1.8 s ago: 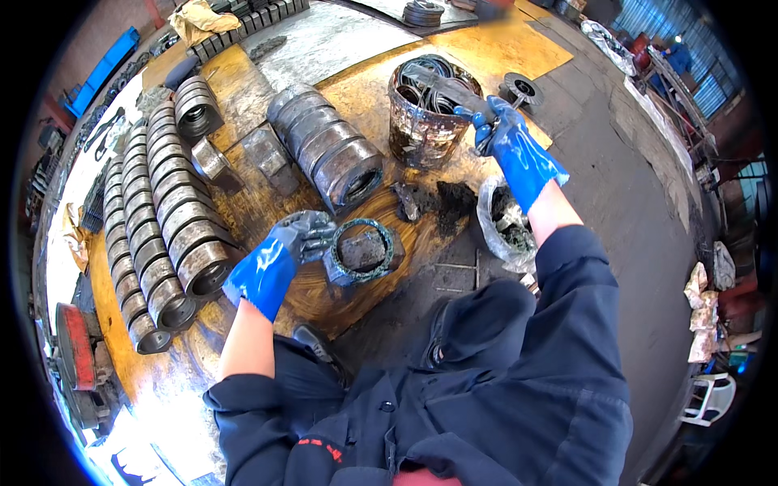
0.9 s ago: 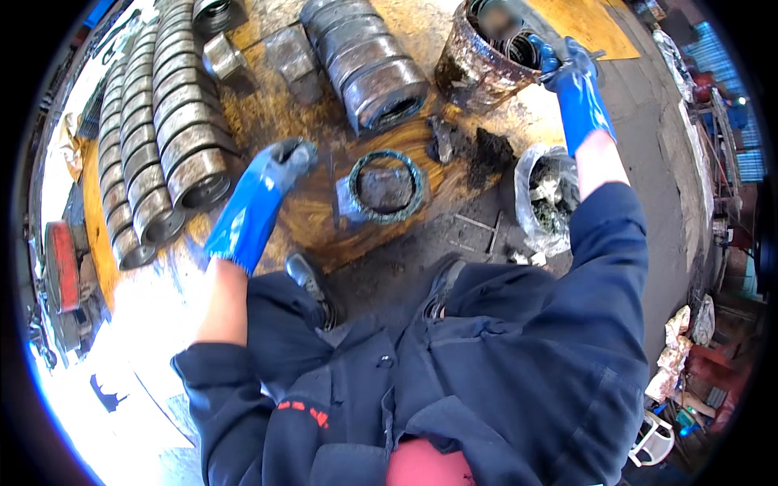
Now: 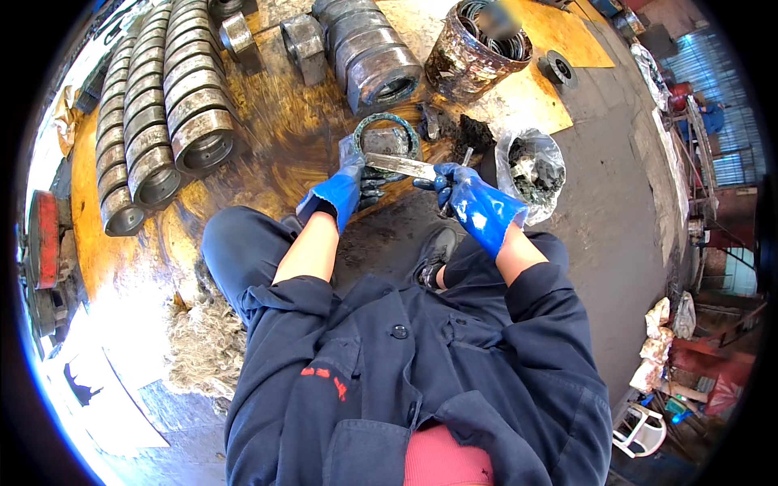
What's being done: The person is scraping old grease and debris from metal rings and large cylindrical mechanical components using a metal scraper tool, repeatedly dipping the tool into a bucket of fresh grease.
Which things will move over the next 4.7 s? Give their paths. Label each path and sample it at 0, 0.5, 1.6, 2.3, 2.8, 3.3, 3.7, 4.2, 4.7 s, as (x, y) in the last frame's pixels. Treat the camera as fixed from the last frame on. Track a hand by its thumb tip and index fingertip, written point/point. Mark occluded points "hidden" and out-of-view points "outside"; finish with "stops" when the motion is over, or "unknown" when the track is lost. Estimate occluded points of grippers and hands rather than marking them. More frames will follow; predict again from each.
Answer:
flat metal scraper: (406, 168) (428, 166) (430, 164) (429, 140) (417, 128) (412, 96) (539, 161) (523, 215) (467, 155)
right hand: (436, 167)/(432, 172) (460, 159)/(461, 163) (454, 197)/(446, 180) (468, 162)/(449, 148) (461, 143)/(438, 132) (456, 114)/(434, 106) (544, 180)/(541, 174) (531, 237)/(526, 231) (518, 183)/(507, 167)

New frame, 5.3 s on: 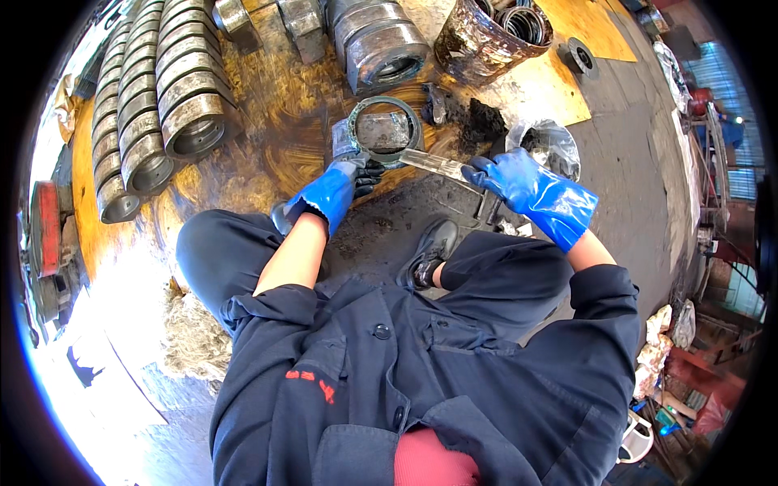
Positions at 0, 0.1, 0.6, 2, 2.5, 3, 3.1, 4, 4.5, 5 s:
flat metal scraper: (438, 165) (430, 164) (395, 160) (404, 110) (435, 121) (430, 133) (426, 129) (567, 173) (527, 204) (565, 206)
greasy metal ring: (384, 130) (385, 130) (385, 130) (389, 129) (387, 130) (384, 129) (384, 130) (386, 132) (374, 127) (382, 106)
left hand: (372, 135)/(376, 136) (372, 143)/(377, 143) (371, 152)/(375, 155) (381, 150)/(383, 160) (373, 151)/(378, 167) (375, 152)/(376, 164) (374, 152)/(375, 163) (373, 156)/(369, 153) (365, 152)/(362, 154) (358, 112)/(353, 103)
right hand: (499, 177)/(468, 168) (493, 175)/(461, 166) (450, 175)/(427, 166) (413, 129)/(417, 126) (454, 159)/(451, 138) (465, 165)/(450, 149) (461, 159)/(447, 143) (584, 175)/(573, 171) (532, 231)/(526, 220) (565, 241)/(554, 226)

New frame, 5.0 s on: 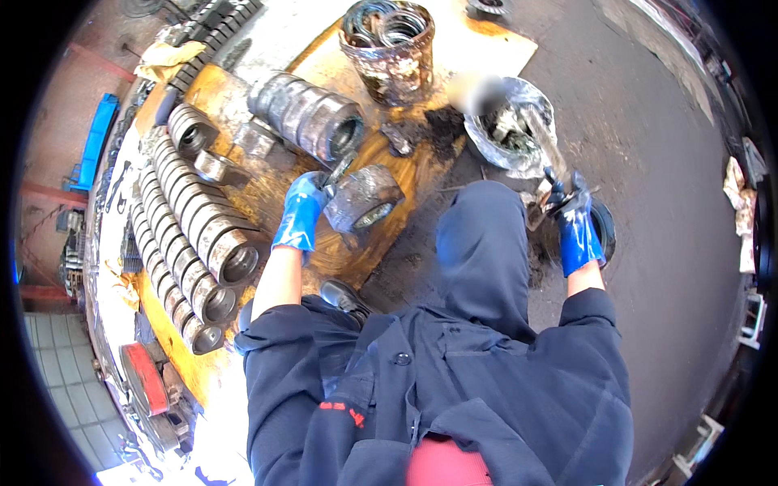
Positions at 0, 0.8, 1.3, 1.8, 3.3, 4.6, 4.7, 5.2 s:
flat metal scraper: (546, 143) (283, 170) (295, 140) (333, 177) (308, 183) (316, 162) (321, 161) (319, 182)
greasy metal ring: (338, 174) (291, 170) (294, 173) (270, 152) (278, 165) (272, 179) (278, 182) (297, 215)
left hand: (323, 190)/(317, 185) (287, 178)/(286, 177) (285, 185)/(287, 183) (253, 173)/(258, 168) (261, 182)/(265, 181) (247, 186)/(256, 189) (249, 186)/(258, 188) (262, 198)/(274, 202)
right hand: (568, 173)/(551, 168) (324, 171)/(321, 164) (328, 141)/(327, 145) (352, 177)/(359, 177) (336, 162)/(333, 170) (362, 177)/(342, 166) (374, 173)/(352, 165) (383, 177)/(349, 177)

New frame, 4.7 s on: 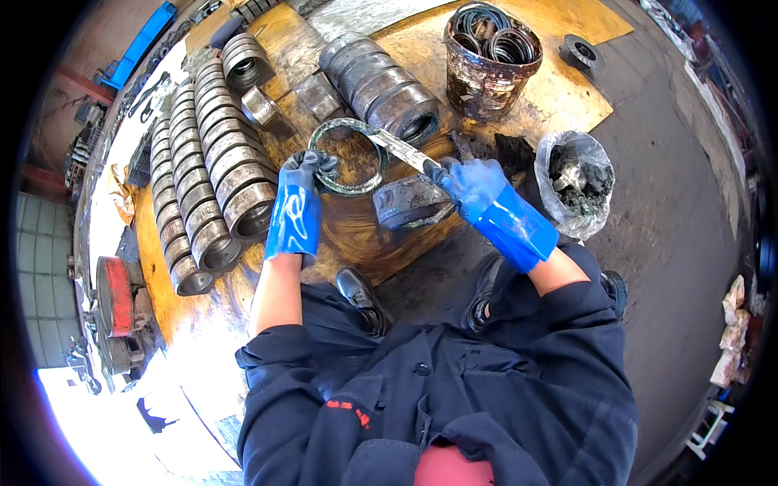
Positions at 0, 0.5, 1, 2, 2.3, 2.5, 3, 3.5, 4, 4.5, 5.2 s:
flat metal scraper: (405, 153) (402, 176) (458, 117) (574, 239) (570, 186) (581, 178) (584, 210) (586, 226) (608, 229) (386, 155) (386, 176)
greasy metal ring: (348, 157) (359, 200) (387, 193) (385, 184) (384, 183) (381, 185) (378, 186) (373, 186) (388, 183) (371, 170) (363, 196)
left hand: (314, 148)/(323, 154) (327, 168)/(336, 176) (358, 165)/(365, 169) (368, 171)/(369, 173) (367, 177)/(368, 171) (363, 178)/(362, 174) (359, 182)/(356, 177) (355, 184)/(352, 177) (373, 183)/(377, 178) (352, 165)/(356, 155) (356, 178)/(361, 171)
right hand: (456, 187)/(436, 170) (471, 198)/(437, 185) (507, 147)/(496, 119) (587, 260)/(576, 253) (579, 205)/(581, 199) (568, 200)/(572, 197) (589, 228)/(588, 228) (590, 249)/(592, 249) (634, 248)/(622, 247) (459, 190)/(431, 165) (463, 210)/(427, 172)

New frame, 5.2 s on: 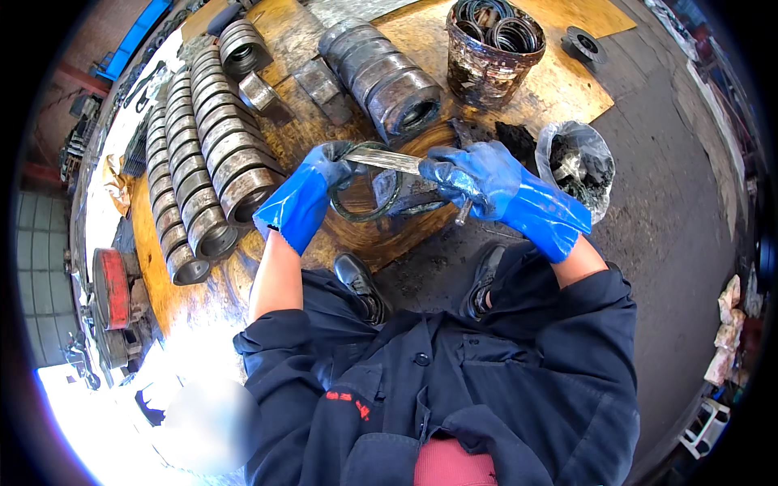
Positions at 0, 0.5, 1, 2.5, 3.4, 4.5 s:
flat metal scraper: (389, 160) (400, 144) (413, 131) (396, 168) (584, 216) (435, 112)
greasy metal ring: (363, 181) (351, 178) (345, 150) (323, 91) (362, 108) (385, 107)
left hand: (357, 162)/(362, 156) (349, 150)/(350, 149) (319, 123)/(330, 124) (284, 106)/(293, 77) (326, 106)/(340, 85) (365, 118)/(368, 95)
right hand: (467, 196)/(431, 157) (457, 156)/(440, 142) (460, 135)/(450, 134) (442, 174)/(399, 190) (582, 237)/(583, 231) (471, 122)/(457, 128)

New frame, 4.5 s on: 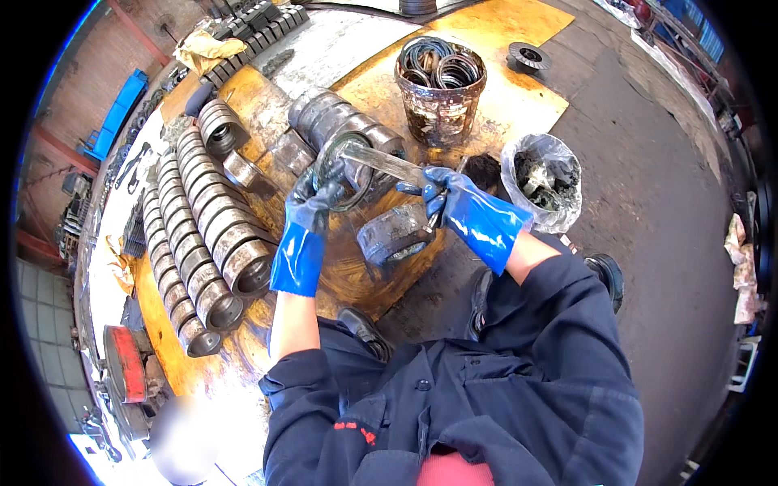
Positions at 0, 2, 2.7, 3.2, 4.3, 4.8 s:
flat metal scraper: (388, 165) (379, 186) (386, 191) (382, 200) (552, 179) (538, 231)
greasy metal ring: (344, 171) (329, 210) (316, 197) (310, 189) (293, 179) (309, 187)
left hand: (329, 185)/(328, 164) (308, 187)/(315, 188) (283, 177)/(300, 177) (277, 175)/(295, 172) (259, 182)/(274, 166) (276, 178)/(291, 171)
right hand: (421, 166)/(410, 175) (414, 190)/(412, 191) (419, 178)/(414, 188) (417, 191)/(417, 195) (567, 186)/(561, 195) (555, 234)/(552, 226)

